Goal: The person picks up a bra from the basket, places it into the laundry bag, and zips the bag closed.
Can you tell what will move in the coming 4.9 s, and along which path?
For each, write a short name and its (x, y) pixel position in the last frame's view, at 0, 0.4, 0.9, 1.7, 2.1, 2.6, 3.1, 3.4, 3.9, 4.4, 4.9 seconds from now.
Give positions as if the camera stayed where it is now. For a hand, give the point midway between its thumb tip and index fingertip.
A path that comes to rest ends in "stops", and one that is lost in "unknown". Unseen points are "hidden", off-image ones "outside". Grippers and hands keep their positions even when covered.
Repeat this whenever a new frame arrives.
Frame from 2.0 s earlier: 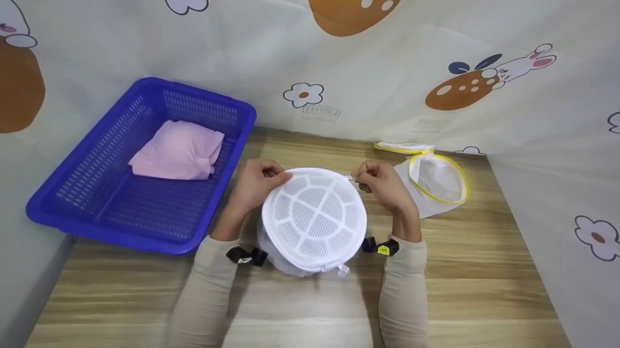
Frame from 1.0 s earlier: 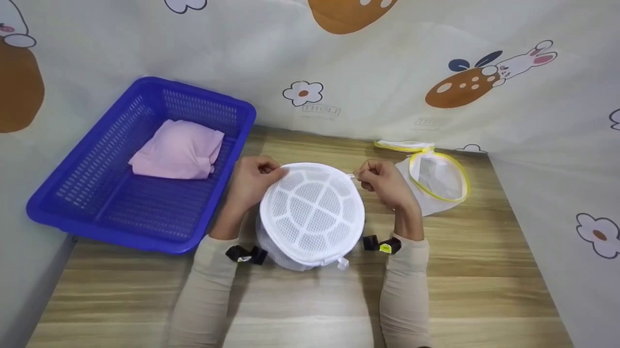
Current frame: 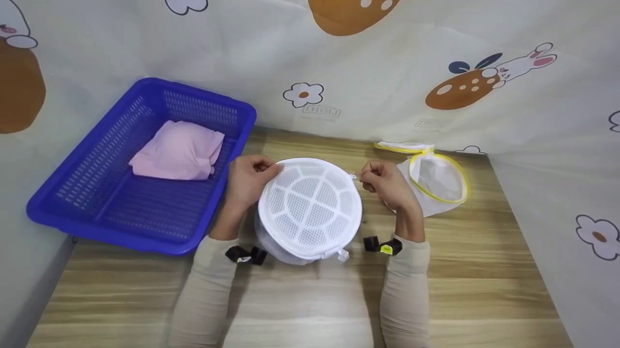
left hand: (275, 170) (275, 170) (272, 168) (271, 167) (266, 165) (267, 165) (278, 167) (283, 172) (288, 180) (285, 179) (282, 177)

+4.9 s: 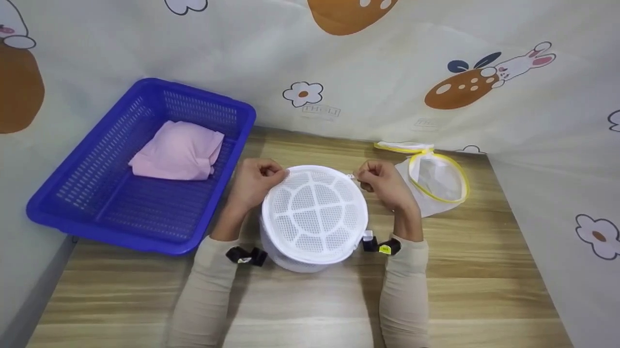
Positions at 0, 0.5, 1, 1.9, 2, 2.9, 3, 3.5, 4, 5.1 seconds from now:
left hand: (282, 176) (280, 175) (279, 173) (278, 173) (278, 173) (275, 171) (275, 171) (273, 169) (282, 169) (295, 184)

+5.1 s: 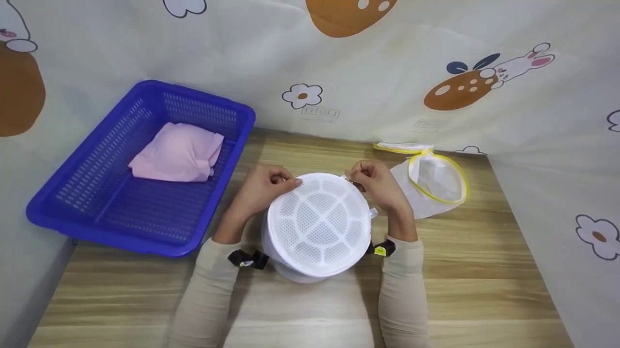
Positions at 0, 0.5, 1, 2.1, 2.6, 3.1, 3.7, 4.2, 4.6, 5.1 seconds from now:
white mesh laundry bag with round lid: (319, 226) (318, 227) (317, 226) (312, 223) (310, 222) (310, 222) (308, 218) stops
left hand: (294, 186) (292, 186) (291, 185) (284, 181) (283, 180) (282, 180) (279, 177) stops

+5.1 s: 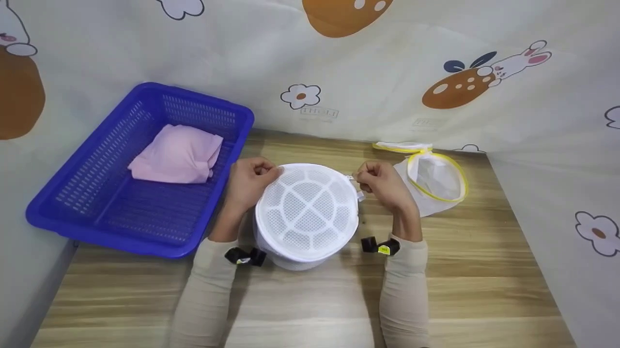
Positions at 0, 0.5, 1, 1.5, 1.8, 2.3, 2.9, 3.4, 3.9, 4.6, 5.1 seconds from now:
white mesh laundry bag with round lid: (306, 216) (304, 212) (310, 212) (315, 220) (316, 225) (318, 228) (314, 226) (313, 224) (310, 222) (310, 203) (313, 174)
left hand: (275, 174) (271, 172) (278, 172) (288, 178) (292, 184) (292, 189) (289, 185) (286, 183) (283, 181) (278, 167) (279, 141)
right hand: (355, 182) (358, 182) (357, 179) (352, 178) (347, 177) (349, 179) (352, 180) (353, 181) (352, 182) (367, 179) (441, 159)

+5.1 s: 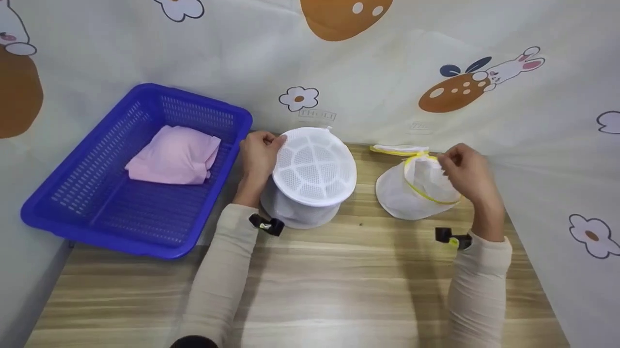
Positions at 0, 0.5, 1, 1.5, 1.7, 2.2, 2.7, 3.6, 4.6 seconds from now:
white mesh laundry bag with round lid: (311, 176) (314, 157) (310, 155) stops
yellow-trimmed mesh laundry bag: (418, 186) (418, 186) (414, 191) (401, 196) (397, 198) (385, 206) (370, 209) stops
folded pink bra: (174, 156) (174, 156) (174, 156) (174, 156) (174, 156) (174, 156) (174, 156) (197, 157) (208, 159)
left hand: (277, 143) (278, 125) (272, 129) (228, 120) (197, 118) (143, 143) (147, 151) (154, 152) (162, 148)
right hand: (437, 162) (448, 161) (434, 171) (427, 183) (426, 189) (414, 199) (398, 205) (389, 196) (390, 191)

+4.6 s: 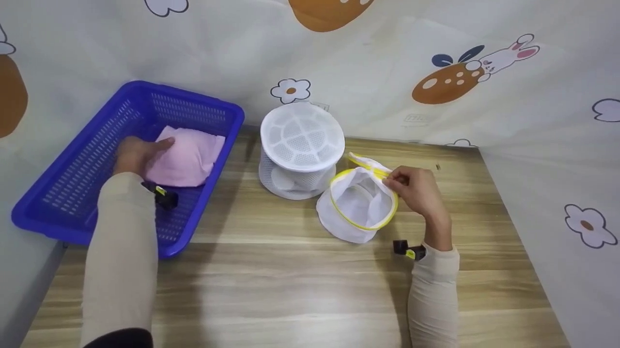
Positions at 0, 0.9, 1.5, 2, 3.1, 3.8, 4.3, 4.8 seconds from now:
yellow-trimmed mesh laundry bag: (357, 202) (358, 202) (357, 203) (357, 203) (358, 203) (357, 203) (358, 204) (355, 217)
folded pink bra: (185, 157) (186, 154) (189, 152) hidden (207, 112) (279, 118) (320, 134) (348, 158)

